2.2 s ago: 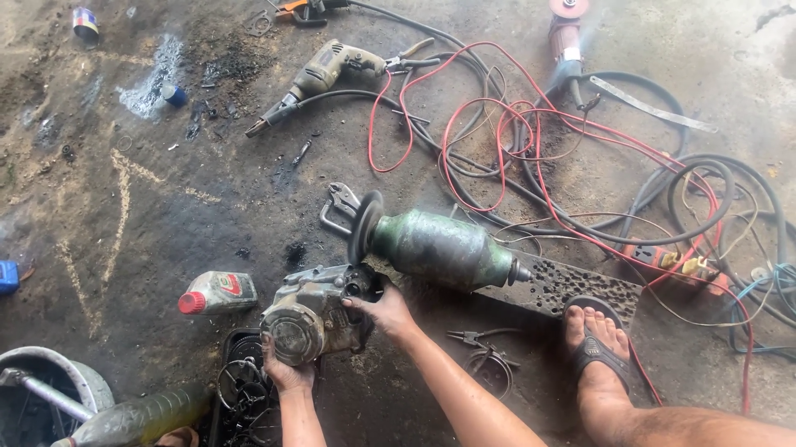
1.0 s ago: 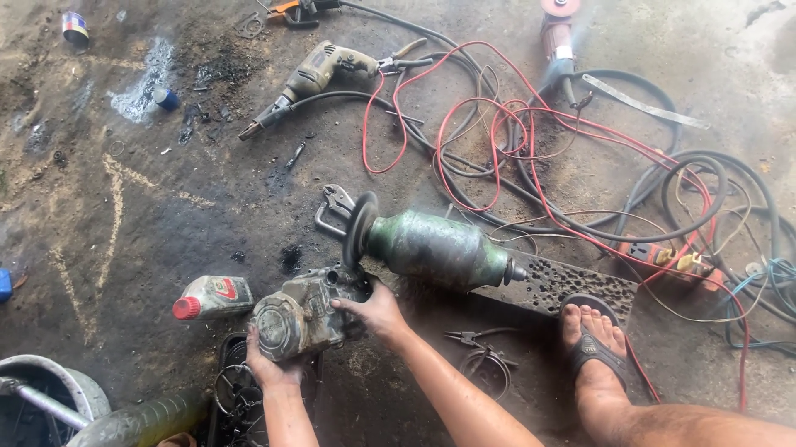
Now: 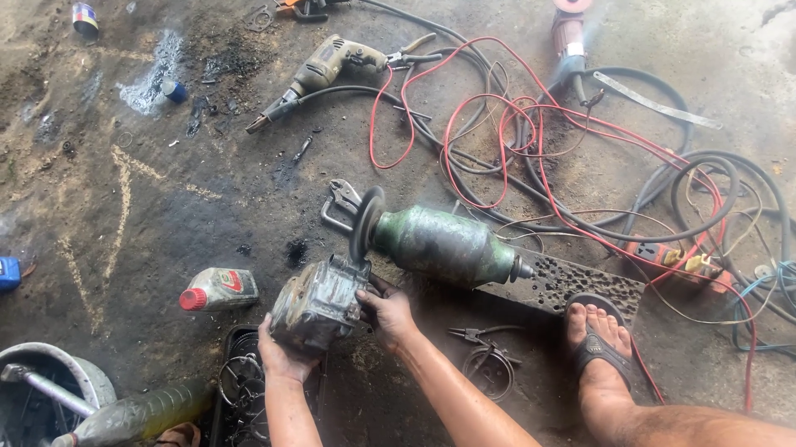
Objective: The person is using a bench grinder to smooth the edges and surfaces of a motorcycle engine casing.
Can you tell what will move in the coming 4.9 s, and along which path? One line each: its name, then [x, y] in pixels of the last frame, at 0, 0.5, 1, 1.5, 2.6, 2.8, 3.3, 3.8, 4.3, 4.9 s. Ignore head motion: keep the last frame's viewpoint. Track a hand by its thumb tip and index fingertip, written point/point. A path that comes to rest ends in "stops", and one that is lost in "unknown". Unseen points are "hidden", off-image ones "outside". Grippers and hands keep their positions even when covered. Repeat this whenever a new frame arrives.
grey metal motorcycle engine casing: [318, 305] [321, 306] [335, 306] [330, 305] [321, 306] [326, 311] [321, 300] [316, 298] [323, 307] [324, 300]
left hand: [267, 315]/[296, 306] [270, 307]/[294, 305] [288, 305]/[309, 306] [279, 314]/[298, 306] [287, 341]/[271, 314] [293, 338]/[270, 317] [286, 310]/[269, 303] [284, 304]/[256, 321] [286, 335]/[260, 317] [286, 308]/[280, 298]
right hand: [356, 292]/[361, 275] [369, 291]/[375, 295] [380, 301]/[382, 305] [374, 301]/[374, 305] [373, 306]/[365, 298] [362, 324]/[373, 289] [356, 296]/[359, 299] [351, 290]/[351, 293] [361, 321]/[373, 282] [352, 297]/[361, 292]

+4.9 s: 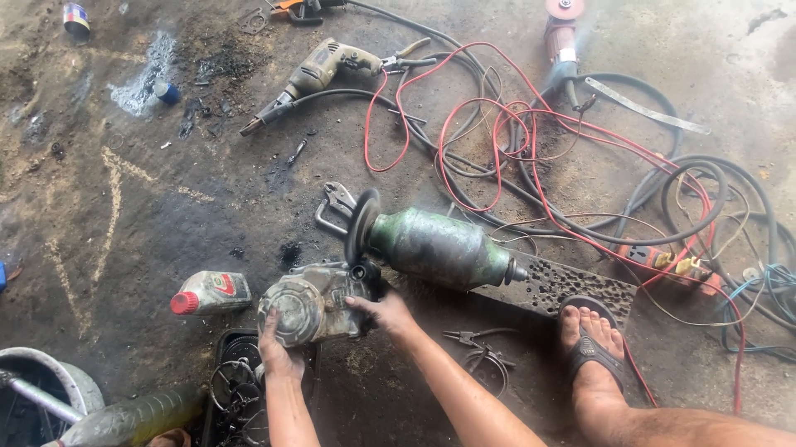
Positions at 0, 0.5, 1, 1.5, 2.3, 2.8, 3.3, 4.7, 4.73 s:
grey metal motorcycle engine casing: [317, 303] [314, 311] [327, 308] [331, 305] [315, 313] [315, 303] [299, 308] [306, 315] [306, 315]
left hand: [278, 311]/[272, 301] [281, 341]/[259, 307] [282, 325]/[296, 308] [286, 313]/[308, 305] [270, 330]/[278, 315] [271, 314]/[248, 319] [263, 336]/[225, 327] [260, 347]/[269, 326] [260, 346]/[269, 325]
right hand: [345, 300]/[354, 294] [353, 325]/[369, 281] [350, 315]/[377, 287] [346, 299]/[375, 300] [340, 317]/[359, 288] [347, 303]/[351, 296] [344, 319]/[349, 284] [337, 325]/[363, 282] [337, 324]/[364, 281]

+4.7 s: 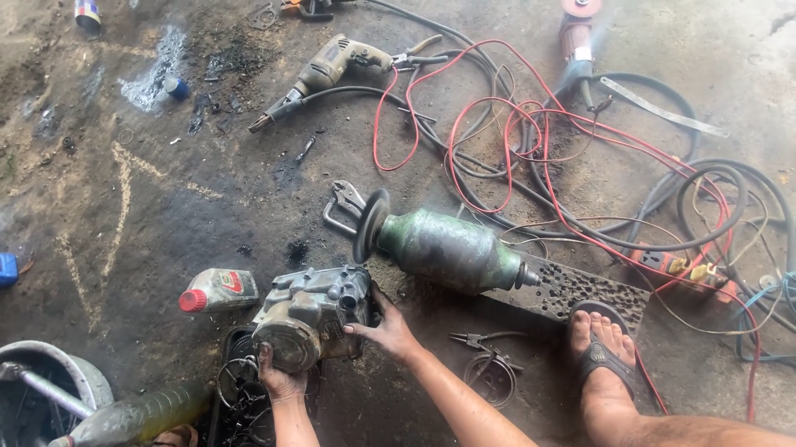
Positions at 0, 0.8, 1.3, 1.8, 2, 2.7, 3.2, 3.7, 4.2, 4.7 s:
grey metal motorcycle engine casing: [313, 315] [317, 310] [309, 299] [322, 302] [328, 291] [332, 296] [345, 292] [357, 295] [355, 292] [341, 285]
left hand: [267, 345]/[276, 324] [269, 333]/[278, 316] [262, 321]/[268, 307] [283, 308]/[262, 318] [302, 288]/[273, 287] [304, 275]/[277, 276] [318, 251]/[303, 269] [318, 254]/[328, 270] [315, 251]/[329, 264] [319, 242]/[291, 258]
right hand: [346, 326]/[372, 283] [340, 311]/[363, 279] [336, 293]/[363, 278] [361, 298]/[375, 305] [374, 282]/[361, 300] [376, 294]/[360, 306] [376, 285]/[368, 302] [372, 297]/[383, 327] [374, 294]/[378, 320] [379, 295]/[356, 301]

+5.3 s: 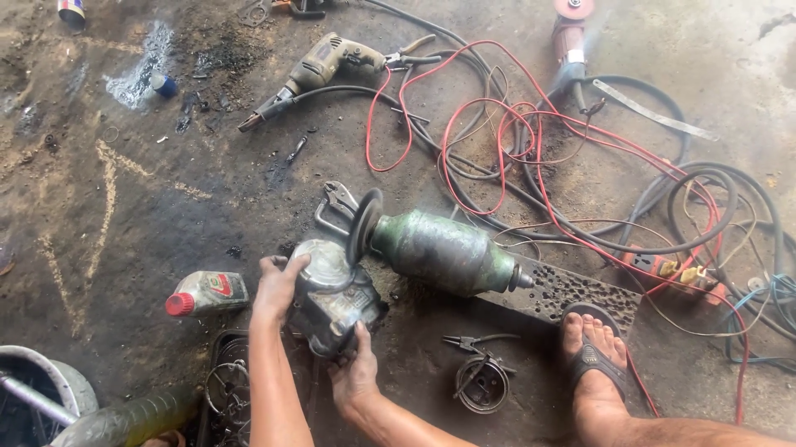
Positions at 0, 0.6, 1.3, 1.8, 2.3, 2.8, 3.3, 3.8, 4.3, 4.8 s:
grey metal motorcycle engine casing: [333, 298] [350, 294] [340, 302] [328, 291] [335, 282] [341, 281] [322, 288] [331, 286] [349, 277] [323, 287]
left hand: [304, 255]/[286, 262] [307, 257]/[321, 272] [295, 264]/[315, 276] [284, 257]/[253, 278] [304, 250]/[256, 279] [307, 240]/[263, 269] [293, 247]/[257, 270] [299, 251]/[273, 274] [311, 236]/[279, 265] [286, 249]/[262, 260]
right hand: [361, 324]/[344, 325] [360, 307]/[371, 321] [348, 331]/[361, 336] [358, 307]/[350, 309] [378, 298]/[366, 297] [375, 295]/[367, 300] [362, 311]/[345, 314] [371, 304]/[357, 310] [371, 296]/[364, 301] [339, 328]/[346, 324]

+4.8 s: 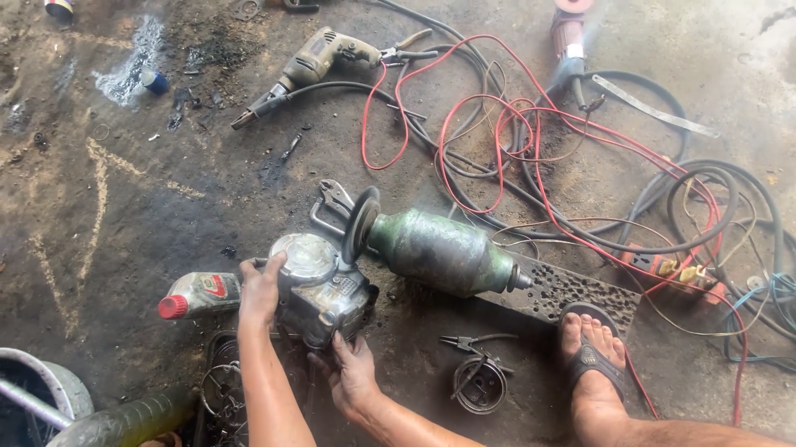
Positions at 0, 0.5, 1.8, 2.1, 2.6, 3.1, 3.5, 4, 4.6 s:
grey metal motorcycle engine casing: [320, 289] [315, 281] [323, 267] [329, 271] [335, 278] [326, 276] [333, 278] [326, 298] [330, 309]
left hand: [281, 252]/[257, 263] [280, 251]/[249, 273] [327, 224]/[274, 238] [315, 229]/[257, 254] [297, 264]/[267, 274] [280, 291]/[244, 304] [299, 289]/[264, 303] [251, 295]/[258, 313] [289, 326]/[303, 320]
right hand: [336, 332]/[343, 326] [355, 310]/[345, 306] [353, 304]/[343, 300] [361, 305]/[357, 301] [385, 297]/[381, 297] [381, 303]/[375, 306] [383, 303]/[380, 309] [374, 312]/[371, 310] [375, 300]/[368, 284]

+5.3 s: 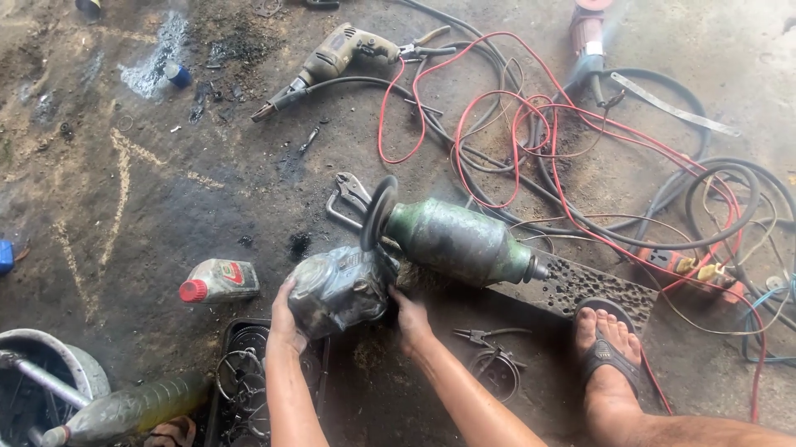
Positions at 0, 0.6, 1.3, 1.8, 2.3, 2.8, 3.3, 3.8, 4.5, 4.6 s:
grey metal motorcycle engine casing: [338, 289] [335, 281] [348, 270] [350, 276] [359, 278] [345, 280] [321, 288] [324, 289] [367, 319] [367, 325]
left hand: [292, 274]/[308, 281] [287, 261]/[295, 256] [308, 240]/[303, 254] [311, 241]/[313, 237] [318, 240]/[330, 255] [303, 237]/[304, 253] [262, 275]/[282, 277] [264, 287]/[293, 291] [313, 312]/[325, 279] [332, 323]/[339, 280]
right hand: [386, 282]/[387, 292] [378, 294]/[376, 294] [390, 293]/[385, 292] [386, 306]/[382, 304] [389, 300]/[390, 298] [370, 311]/[372, 311] [359, 306]/[363, 293] [365, 281]/[366, 279] [410, 287]/[411, 290] [398, 294]/[400, 297]

